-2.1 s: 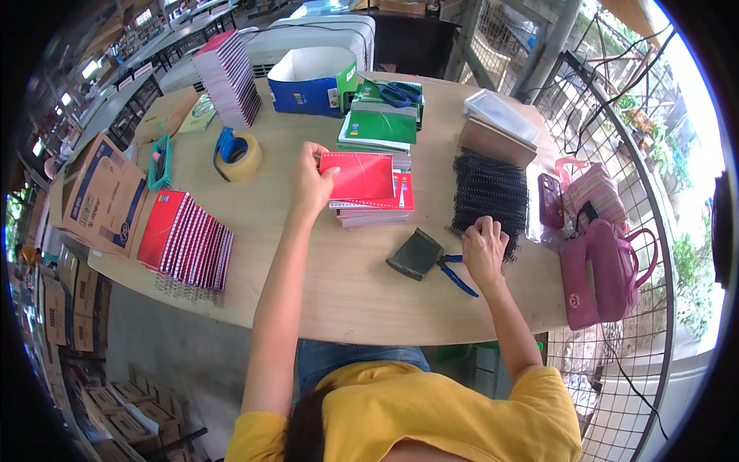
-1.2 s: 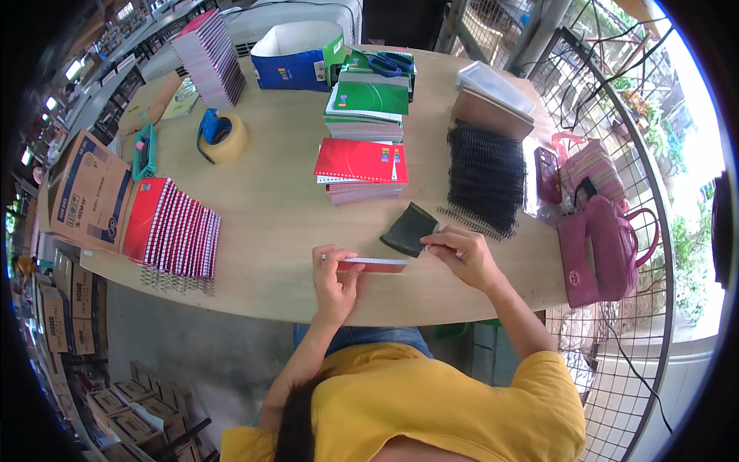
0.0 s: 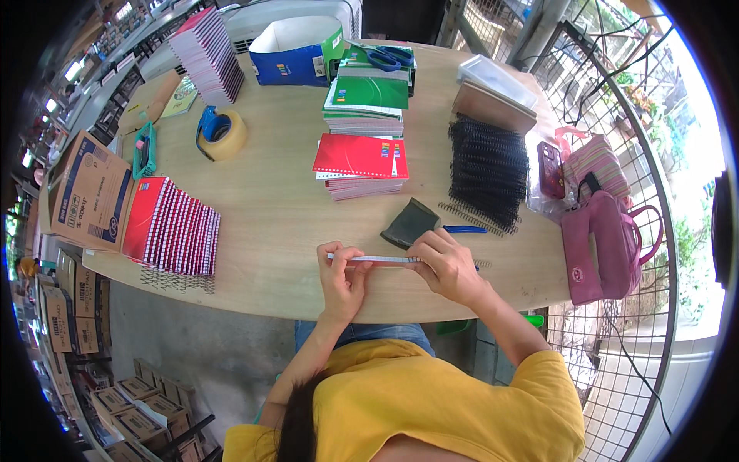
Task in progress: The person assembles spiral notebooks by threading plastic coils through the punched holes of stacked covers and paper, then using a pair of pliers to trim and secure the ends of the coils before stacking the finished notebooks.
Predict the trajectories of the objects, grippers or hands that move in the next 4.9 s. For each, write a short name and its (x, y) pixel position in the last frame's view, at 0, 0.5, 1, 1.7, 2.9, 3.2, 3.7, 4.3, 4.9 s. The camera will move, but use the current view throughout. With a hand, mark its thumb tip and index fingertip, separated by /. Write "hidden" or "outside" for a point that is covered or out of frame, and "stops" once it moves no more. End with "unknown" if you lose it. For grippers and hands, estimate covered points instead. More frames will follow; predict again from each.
red notebook: (372, 261) (369, 260) (366, 259) (375, 264) (382, 266) (384, 268) (382, 268) (133, 214) (135, 219)
black spiral coil: (448, 263) (436, 266) (440, 274) (427, 287) (398, 253) (401, 257) (398, 255) (112, 206) hidden
dark curved rubber pad: (410, 223) (407, 224) (424, 252) (416, 232) (355, 250) stops
blue-handled pliers: (458, 231) (458, 231) (458, 231) (458, 231) (445, 240) (416, 231) (389, 243) (465, 222) (449, 237)
left hand: (371, 260)/(359, 253) (391, 267)/(360, 250) (395, 267)/(362, 248) (376, 260)/(356, 238) (358, 252)/(338, 212) (362, 252)/(340, 211) (363, 251)/(342, 214) (108, 236)/(96, 228) (146, 218)/(125, 211)
right hand: (410, 268)/(413, 254) (406, 248)/(407, 214) (427, 266)/(412, 251) (417, 243)/(409, 228) (454, 252)/(459, 224) (428, 245)/(420, 208) (413, 246)/(395, 220) (472, 228)/(470, 203) (419, 269)/(415, 238)

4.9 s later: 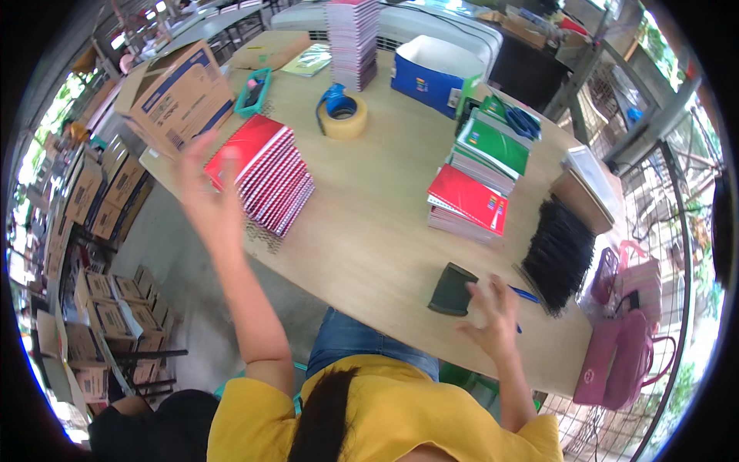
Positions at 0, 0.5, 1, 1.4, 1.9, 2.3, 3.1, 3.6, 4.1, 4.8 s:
red notebook: (463, 196) (463, 179) (432, 268) (408, 265) (412, 273) (423, 276) (425, 283) stops
black spiral coil: hidden hidden hidden hidden (538, 288) (537, 290) (498, 307) (494, 301) (487, 308) (489, 309)
dark curved rubber pad: (453, 290) (453, 290) (453, 290) (453, 290) (453, 290) (453, 290) (453, 290) (453, 290) (453, 290) (503, 293)
left hand: (255, 155)/(234, 137) (448, 183)/(435, 172) (420, 273)/(401, 227) (397, 266)/(388, 241) (407, 273)/(403, 259) (420, 277)/(415, 263) (422, 279)/(413, 269) (416, 276)/(411, 266) (416, 278)/(410, 267) (441, 294)/(420, 269)
right hand: (470, 316)/(480, 288) (501, 297)/(515, 269) (460, 275)/(469, 257) (425, 276)/(436, 256) (458, 286)/(473, 267) (520, 276)/(522, 268) (470, 297)/(470, 288) (463, 295)/(467, 285) (459, 295)/(461, 282) (493, 282)/(473, 283)

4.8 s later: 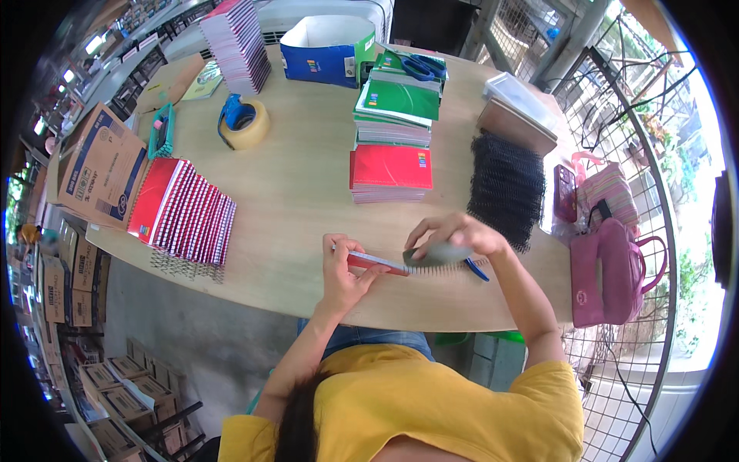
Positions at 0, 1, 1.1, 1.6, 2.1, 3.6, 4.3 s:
red notebook: (373, 263) (401, 270) (394, 271) (403, 278) (400, 272) (173, 250) (158, 187)
black spiral coil: (441, 269) (437, 279) (413, 290) (415, 274) (416, 262) (185, 243) hidden
dark curved rubber pad: (438, 254) (434, 249) (411, 256) (409, 246) (414, 240) stops
blue-handled pliers: (473, 264) (473, 264) (473, 264) (473, 264) (473, 243) (481, 216) (465, 255)
left hand: (391, 267)/(360, 250) (382, 262)/(373, 247) (379, 260)/(375, 250) (379, 261)/(369, 240) (379, 256)/(362, 218) (174, 172)/(183, 164) (191, 134)/(194, 119)
right hand: (437, 240)/(419, 246) (425, 247)/(416, 243) (418, 255)/(411, 249) (416, 248)/(411, 224) (467, 253)/(474, 228) (479, 228)/(477, 200) (452, 270)/(455, 243)

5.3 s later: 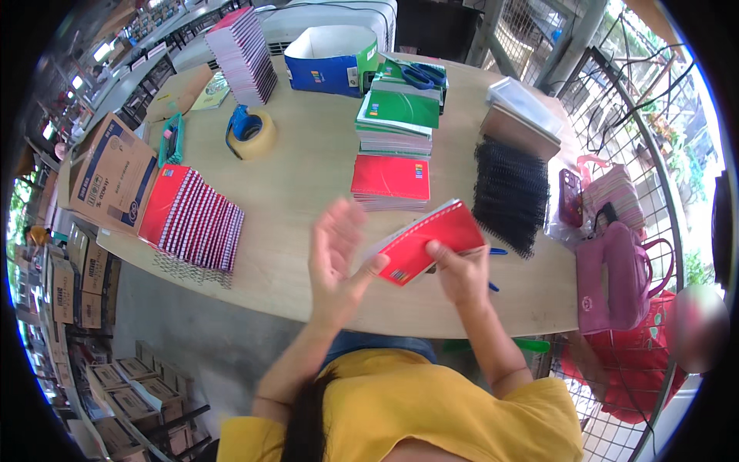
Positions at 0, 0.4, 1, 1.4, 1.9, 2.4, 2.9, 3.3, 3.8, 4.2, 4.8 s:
red notebook: (425, 243) (378, 278) (385, 282) (391, 279) (395, 279) (396, 279) (393, 277) (392, 276) (385, 278) (387, 274) (392, 280)
black spiral coil: hidden hidden hidden (499, 236) (491, 238) (465, 278) (464, 282) (459, 284) (450, 281) (453, 284) (455, 288)
dark curved rubber pad: (418, 247) (418, 247) (418, 247) (418, 247) (418, 247) (418, 247) (418, 247) (418, 247) (435, 231) (436, 264) (439, 261)
left hand: (378, 237)/(364, 217) (358, 277)/(356, 268) (372, 280)/(369, 272) (383, 277)/(377, 270) (390, 275)/(379, 269) (392, 275)/(380, 269) (389, 273)/(377, 269) (389, 274)/(377, 269) (398, 281)/(371, 266) (396, 277)/(373, 264) (406, 283)/(376, 265)
right hand: (419, 244)/(424, 219) (404, 283)/(402, 268) (393, 296)/(413, 263) (488, 234)/(492, 229) (488, 239)/(484, 229) (449, 278)/(442, 270) (441, 282)/(438, 271) (429, 284)/(431, 270) (438, 263)/(426, 245) (444, 275)/(430, 263) (444, 278)/(430, 259)

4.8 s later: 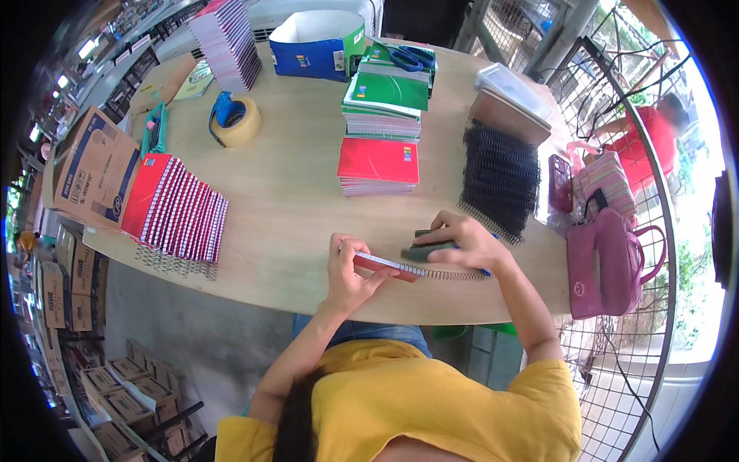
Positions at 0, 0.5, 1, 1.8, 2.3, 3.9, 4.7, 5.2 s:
red notebook: (382, 267) (394, 259) (393, 265) (394, 266) (389, 277) (142, 191) stops
red notebook: (379, 161) (379, 161) (379, 161) (379, 161) (379, 161) (379, 161) (406, 216) (347, 246)
black spiral coil: (448, 275) (444, 274) (418, 278) (409, 257) (409, 264) hidden hidden hidden
dark curved rubber pad: (430, 247) (428, 251) (411, 237) (388, 235) (388, 235) (396, 238) (411, 220) (411, 220)
blue-handled pliers: (485, 266) (485, 266) (485, 266) (465, 247) (407, 230) (479, 242) stops
left hand: (397, 270)/(366, 251) (410, 266)/(380, 245) (366, 245)/(363, 236) (368, 249)/(357, 211) (370, 249)/(350, 206) (282, 166)/(259, 140) (388, 211)/(370, 182) (333, 247)/(339, 236)
right hand: (437, 264)/(421, 245) (431, 247)/(420, 234) (414, 246)/(405, 233) (463, 255)/(471, 229) (415, 241)/(398, 220) (413, 262)/(404, 239) (427, 211)/(431, 194) (478, 220)/(478, 207)

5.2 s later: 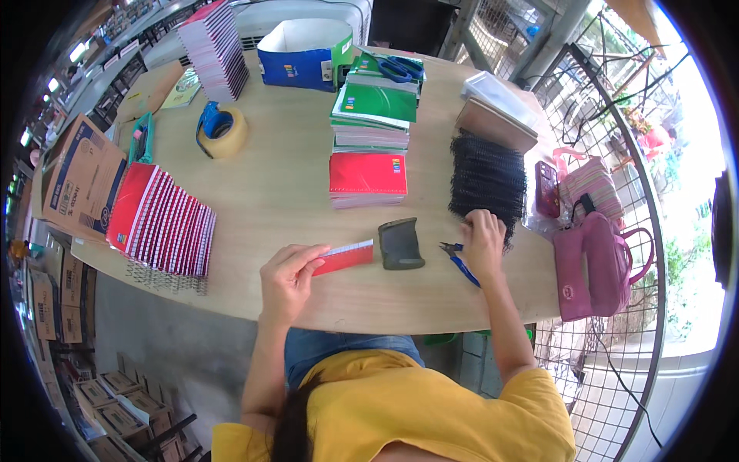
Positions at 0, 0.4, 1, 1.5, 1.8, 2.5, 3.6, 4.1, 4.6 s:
red notebook: (337, 259) (372, 264) (373, 265) (372, 265) (372, 267) (362, 270) (378, 267) stops
black spiral coil: (479, 229) (446, 253) (438, 258) (434, 259) (433, 271) (428, 284) (426, 283) (416, 285) (411, 277)
dark curved rubber pad: (401, 244) (401, 244) (401, 244) (401, 244) (401, 244) (401, 234) (427, 260) (396, 257) (393, 253)
left hand: (322, 259)/(328, 249) (355, 262)/(365, 253) (360, 265)/(366, 258) (361, 264)/(367, 256) (361, 265)/(369, 259) (360, 273)/(359, 262) (382, 274)/(366, 256) (374, 263)/(359, 243) (352, 256)/(350, 249)
right hand: (465, 228)/(466, 215) (431, 253)/(425, 244) (422, 256)/(416, 247) (415, 264)/(411, 256) (411, 266)/(408, 256) (395, 250)/(396, 217) (438, 258)/(413, 257) (421, 254)/(404, 239) (405, 255)/(394, 250)

